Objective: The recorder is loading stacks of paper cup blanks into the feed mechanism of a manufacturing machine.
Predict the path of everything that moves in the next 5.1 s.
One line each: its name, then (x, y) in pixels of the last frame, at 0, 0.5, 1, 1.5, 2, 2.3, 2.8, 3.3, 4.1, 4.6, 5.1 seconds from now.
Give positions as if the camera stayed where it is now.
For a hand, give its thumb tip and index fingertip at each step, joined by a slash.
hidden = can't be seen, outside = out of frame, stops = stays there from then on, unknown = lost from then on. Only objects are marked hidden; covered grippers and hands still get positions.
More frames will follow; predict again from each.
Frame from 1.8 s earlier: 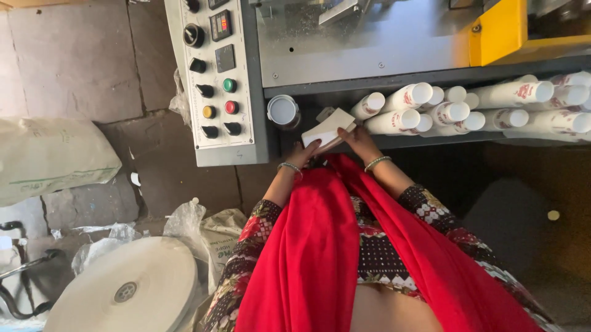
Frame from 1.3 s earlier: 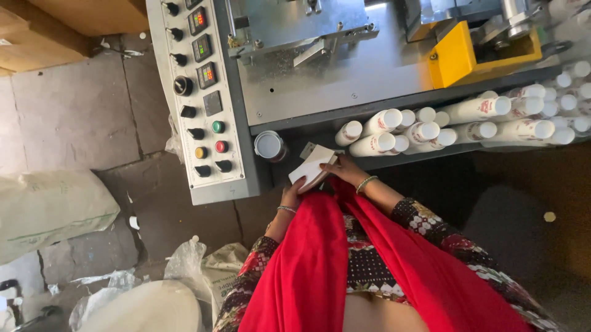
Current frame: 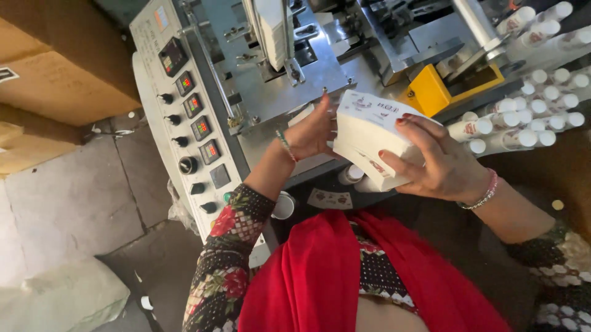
thick stack of printed cup blanks: (379, 138) (400, 93) (384, 94) stops
stack of flexed cup blanks: hidden hidden hidden (345, 148) (320, 175) (316, 174) (307, 154) (306, 150) (300, 142) stops
thin bunch of cup blanks: hidden hidden hidden hidden hidden hidden hidden hidden (326, 186) (316, 179) (303, 149)
left hand: (324, 95)/(353, 102) (387, 87)/(373, 75) (371, 101)/(348, 115) (341, 177)/(342, 170) (335, 204)/(329, 190) (330, 190)/(321, 176) (311, 165)/(314, 165) (298, 148)/(293, 143) (323, 197)/(325, 191) (325, 187)/(318, 168) (307, 160)/(300, 155)
right hand: (392, 180)/(385, 151) (426, 136)/(426, 120) (391, 106)/(395, 89) (356, 170)/(357, 155) (339, 188)/(337, 181) (312, 172)/(330, 164) (318, 164)/(310, 136) (382, 107)/(382, 90) (345, 187)/(337, 182) (308, 169)/(328, 160) (302, 161)/(302, 134)

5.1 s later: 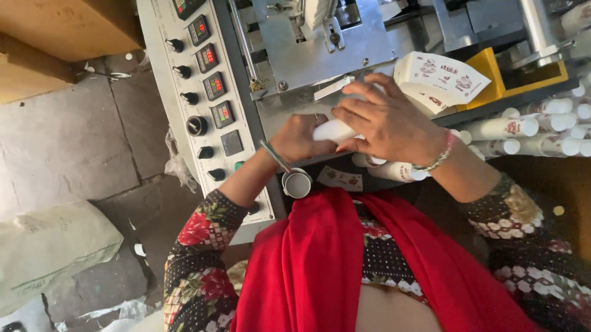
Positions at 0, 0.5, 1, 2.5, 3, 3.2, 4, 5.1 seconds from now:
thin bunch of cup blanks: hidden hidden (435, 69) (338, 134) (350, 124) (354, 125) (354, 125) hidden
thin bunch of cup blanks: hidden hidden hidden hidden hidden hidden (371, 171) (345, 122)
left hand: (337, 142)/(327, 134) (332, 149)/(322, 122) (340, 135)/(338, 131) (343, 152)/(335, 135) (334, 147)/(322, 117) (332, 135)/(325, 114) (347, 182)/(349, 179) (341, 137)/(334, 114)
right hand: (337, 145)/(341, 114) (382, 102)/(384, 97) (421, 97)/(435, 79) (337, 146)/(345, 120) (384, 103)/(388, 92) (426, 89)/(433, 71) (368, 174)/(363, 166) (351, 123)/(345, 106)

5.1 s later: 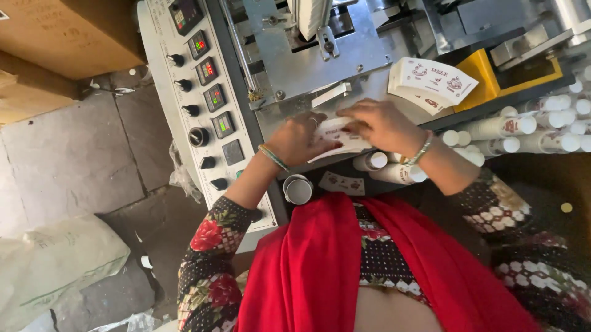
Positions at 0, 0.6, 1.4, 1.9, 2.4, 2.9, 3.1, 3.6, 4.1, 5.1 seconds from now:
thin bunch of cup blanks: hidden (426, 62) (347, 192) (355, 164) (340, 125) (347, 126) stops
thin bunch of cup blanks: hidden hidden hidden hidden hidden hidden hidden (421, 67) (370, 148) (345, 168)
left hand: (337, 146)/(329, 124) (329, 140)/(323, 123) (351, 194)/(350, 187) (340, 175)/(339, 159) (332, 143)/(319, 128) (329, 148)/(315, 120) (326, 138)/(321, 124) (355, 143)/(355, 140) (355, 170)/(357, 172) (346, 177)/(344, 161)
right hand: (347, 131)/(340, 115) (427, 89)/(434, 70) (369, 185)/(363, 178) (328, 155)/(350, 150) (346, 125)/(337, 111) (418, 97)/(429, 90) (421, 96)/(434, 89) (421, 91)/(431, 82) (375, 168)/(384, 156) (335, 156)/(355, 151)

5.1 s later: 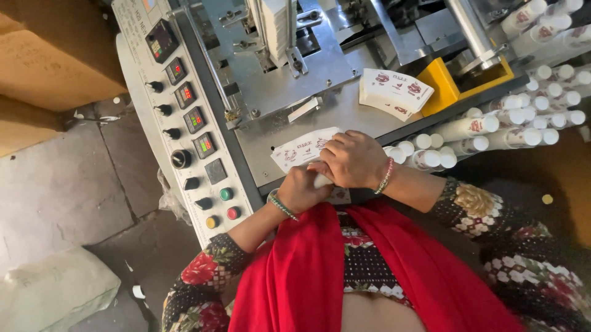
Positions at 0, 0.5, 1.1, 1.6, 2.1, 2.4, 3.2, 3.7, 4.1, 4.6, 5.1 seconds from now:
thin bunch of cup blanks: (322, 179) (304, 144) (305, 145) (305, 145) (305, 145) (305, 145) (305, 145) (305, 145) hidden hidden hidden
thin bunch of cup blanks: hidden hidden hidden (355, 126) (321, 180) (323, 171) (302, 113) (293, 103) (311, 157) (308, 162) (316, 145)
left hand: (328, 187)/(324, 172) (306, 153)/(302, 147) (314, 162)/(299, 133) (326, 183)/(316, 173) (324, 193)/(323, 183) (321, 180)/(330, 162) (311, 129)/(299, 121) (291, 112)/(290, 103) (320, 170)/(306, 152) (312, 171)/(302, 164) (311, 163)/(299, 140)
right hand: (313, 168)/(332, 161) (323, 137)/(313, 123) (396, 106)/(401, 98) (364, 142)/(379, 136) (340, 176)/(330, 166) (341, 173)/(346, 162) (311, 115)/(317, 109) (296, 109)/(306, 96) (323, 156)/(316, 148) (297, 148)/(317, 148) (317, 159)/(314, 129)

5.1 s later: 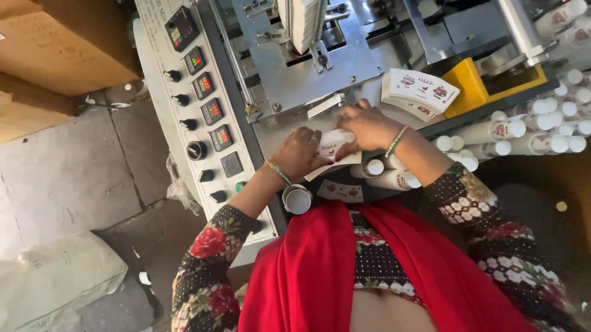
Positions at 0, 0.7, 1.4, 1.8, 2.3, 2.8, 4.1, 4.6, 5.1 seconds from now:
stack of flexed cup blanks: (334, 152) (353, 135) (317, 143) (326, 144) (315, 141) (312, 111) outside outside outside
left hand: (329, 161)/(318, 137) (320, 161)/(321, 117) (328, 160)/(311, 120) (321, 158)/(316, 121) (305, 135)/(309, 106) (330, 94)/(308, 49) (305, 97)/(302, 95) (301, 15)/(294, 24) (310, 20)/(296, 22)
right hand: (335, 157)/(332, 127) (336, 160)/(334, 121) (338, 170)/(331, 107) (348, 158)/(338, 99) (334, 149)/(338, 112) (322, 121)/(314, 116) outside (372, 45)/(375, 32) outside

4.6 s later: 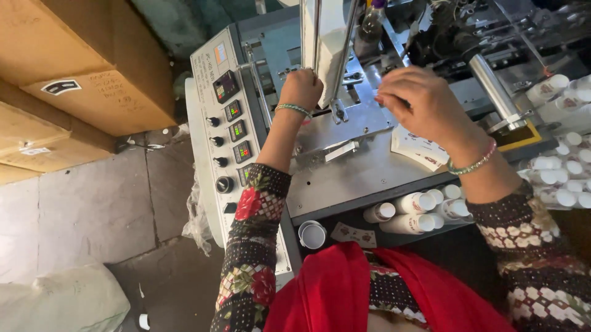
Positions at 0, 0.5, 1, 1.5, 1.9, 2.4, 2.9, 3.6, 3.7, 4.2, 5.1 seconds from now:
thin bunch of cup blanks: hidden hidden hidden hidden hidden (380, 190) (371, 212) (360, 188) (364, 197) (340, 188) (339, 185)
left hand: (322, 79)/(316, 85) (329, 82)/(318, 84) (331, 64)/(318, 74) (342, 131)/(335, 131) (369, 169)/(363, 169) (373, 203)/(373, 203) (365, 230)/(370, 220) (348, 202)/(348, 200) (355, 203)/(353, 196) (327, 180)/(322, 178) (369, 239)/(365, 231)
right hand: (378, 101)/(380, 91) (362, 22)/(355, 19) (361, 44)/(354, 34) (415, 151)/(416, 137) (419, 155)/(426, 144) (394, 203)/(394, 185) (379, 217)/(380, 210) (386, 194)/(369, 172) (381, 194)/(371, 178) (414, 156)/(415, 143) (385, 222)/(384, 217)

